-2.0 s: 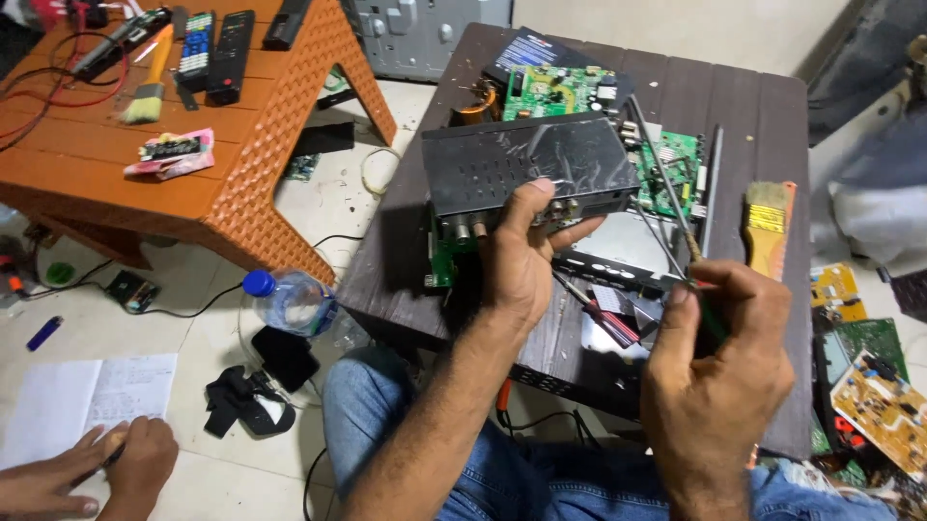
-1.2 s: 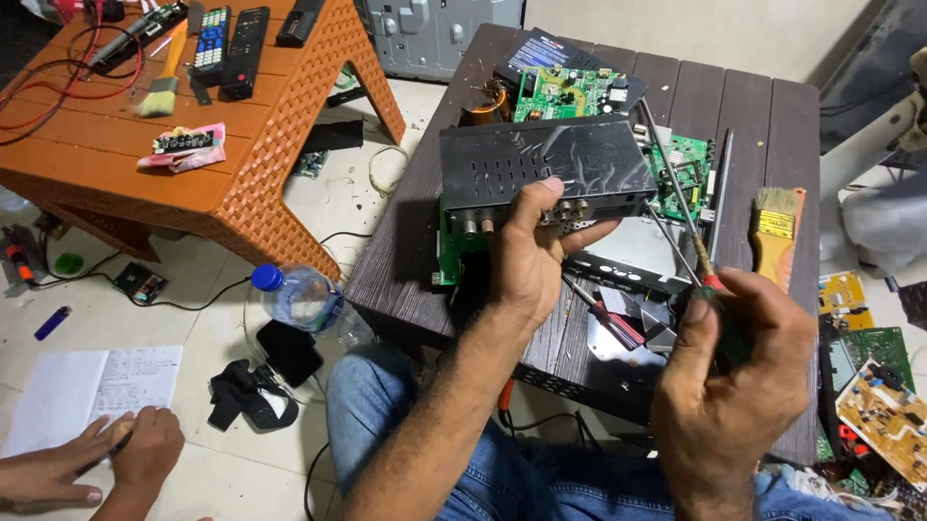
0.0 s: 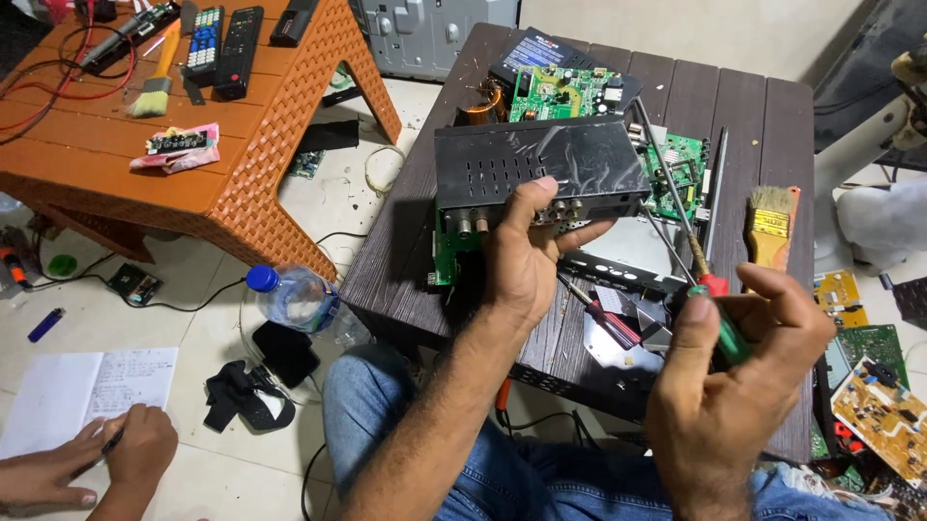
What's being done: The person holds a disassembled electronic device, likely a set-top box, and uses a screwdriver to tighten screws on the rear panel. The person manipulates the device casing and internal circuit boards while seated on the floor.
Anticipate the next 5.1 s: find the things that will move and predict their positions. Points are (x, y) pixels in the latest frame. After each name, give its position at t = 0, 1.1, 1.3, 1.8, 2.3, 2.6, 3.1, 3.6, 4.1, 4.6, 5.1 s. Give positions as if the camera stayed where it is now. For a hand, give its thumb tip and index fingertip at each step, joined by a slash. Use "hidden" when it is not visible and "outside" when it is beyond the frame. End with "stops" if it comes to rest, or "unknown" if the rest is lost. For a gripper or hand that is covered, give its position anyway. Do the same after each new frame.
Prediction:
black set-top box: (540, 172) (539, 173) (537, 173) (540, 173) (538, 172) (541, 173) (538, 170) (496, 167) (526, 164) (679, 176) (614, 145)
green-handled screwdriver: (697, 288) (695, 291) (693, 289) (695, 295) (722, 321) (718, 286) (674, 247) (605, 308) (639, 315) (681, 325) (734, 337)
left hand: (553, 191)/(562, 185) (551, 191)/(555, 198) (546, 191)/(550, 195) (549, 194)/(554, 198) (546, 194)/(551, 199) (548, 197)/(552, 207) (543, 193)/(553, 212) (507, 183)/(516, 163) (533, 199)/(503, 157) (579, 301)/(572, 288) (545, 169)/(587, 174)
right hand: (705, 298)/(749, 273) (705, 300)/(754, 271) (686, 297)/(750, 273) (701, 301)/(739, 274) (739, 320)/(745, 309) (678, 258)/(693, 264) (643, 205)/(647, 221) (584, 307)/(603, 301) (695, 249)/(653, 243) (822, 212)/(778, 318) (717, 353)/(727, 287)

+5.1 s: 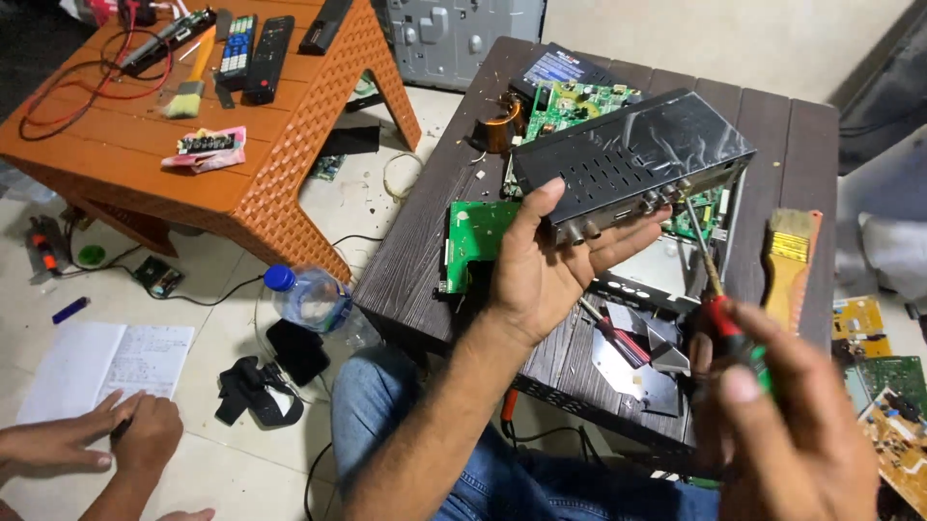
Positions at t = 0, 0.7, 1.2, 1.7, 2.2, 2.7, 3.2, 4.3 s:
black set-top box: (632, 164) (636, 161) (637, 163) (635, 166) (628, 166) (624, 161) (613, 161) (607, 156)
green-handled screwdriver: (746, 362) (615, 321) (614, 315) (608, 313) (608, 300) (616, 298) (625, 307) (618, 308)
left hand: (561, 185)/(604, 191) (563, 187)/(634, 194) (560, 177)/(632, 199) (566, 185)/(622, 192) (575, 190)/(574, 213) (564, 187)/(575, 202) (559, 184)/(563, 207) (533, 179)/(611, 183)
right hand: (727, 378)/(742, 311) (636, 326)/(618, 314) (634, 319)/(621, 309) (606, 321)/(603, 290) (612, 322)/(608, 288) (619, 307)/(612, 295) (630, 307)/(648, 305) (632, 323)/(621, 302)

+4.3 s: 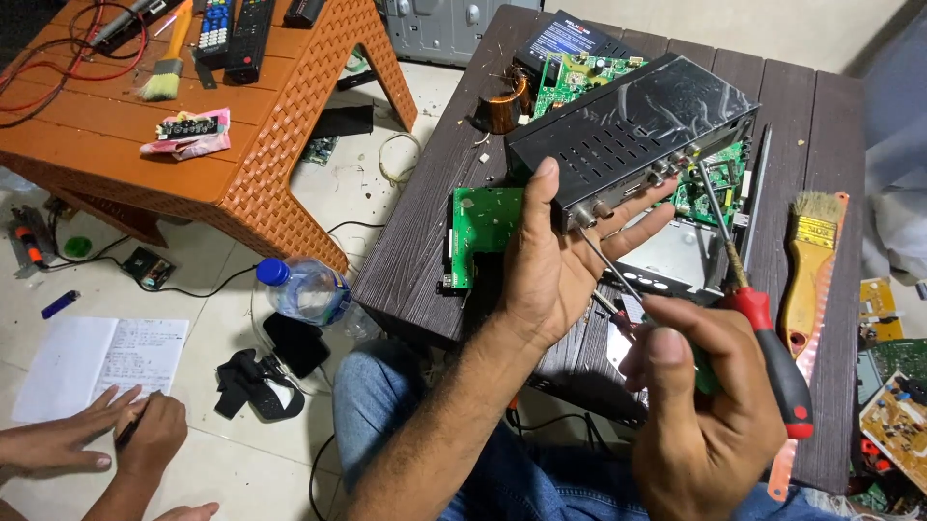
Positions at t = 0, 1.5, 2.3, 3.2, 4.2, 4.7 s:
left hand: (549, 164)/(632, 167) (561, 170)/(623, 171) (565, 172)/(602, 167) (560, 172)/(617, 168) (559, 168)/(628, 169) (559, 167)/(613, 158)
right hand: (670, 330)/(653, 304) (658, 330)/(676, 304) (643, 327)/(646, 319) (658, 321)/(684, 312) (663, 321)/(687, 330) (662, 313)/(698, 321)

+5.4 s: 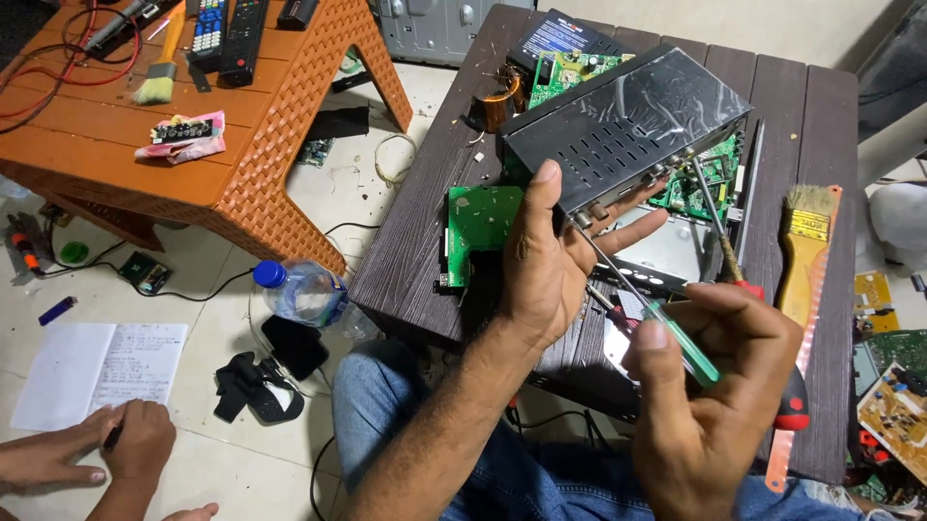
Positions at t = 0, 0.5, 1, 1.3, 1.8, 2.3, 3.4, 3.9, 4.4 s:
black set-top box: (627, 132) (629, 133) (627, 133) (627, 132) (626, 131) (628, 133) (629, 130) (631, 130) (647, 131)
green-handled screwdriver: (649, 305) (665, 297) (662, 299) (658, 302) (657, 302) (662, 300) (667, 308) (698, 331) (738, 338)
left hand: (554, 164)/(618, 165) (555, 165)/(619, 162) (555, 165)/(613, 168) (555, 165)/(609, 163) (553, 162)/(626, 169) (555, 166)/(620, 161) (559, 164)/(620, 160) (566, 167)/(599, 163) (584, 179)/(561, 236)
right hand: (656, 329)/(706, 294) (665, 306)/(693, 304) (704, 314)/(707, 291) (693, 311)/(724, 278) (671, 319)/(718, 278) (698, 305)/(705, 287) (673, 320)/(732, 280) (709, 342)/(738, 310) (780, 250)/(708, 319)

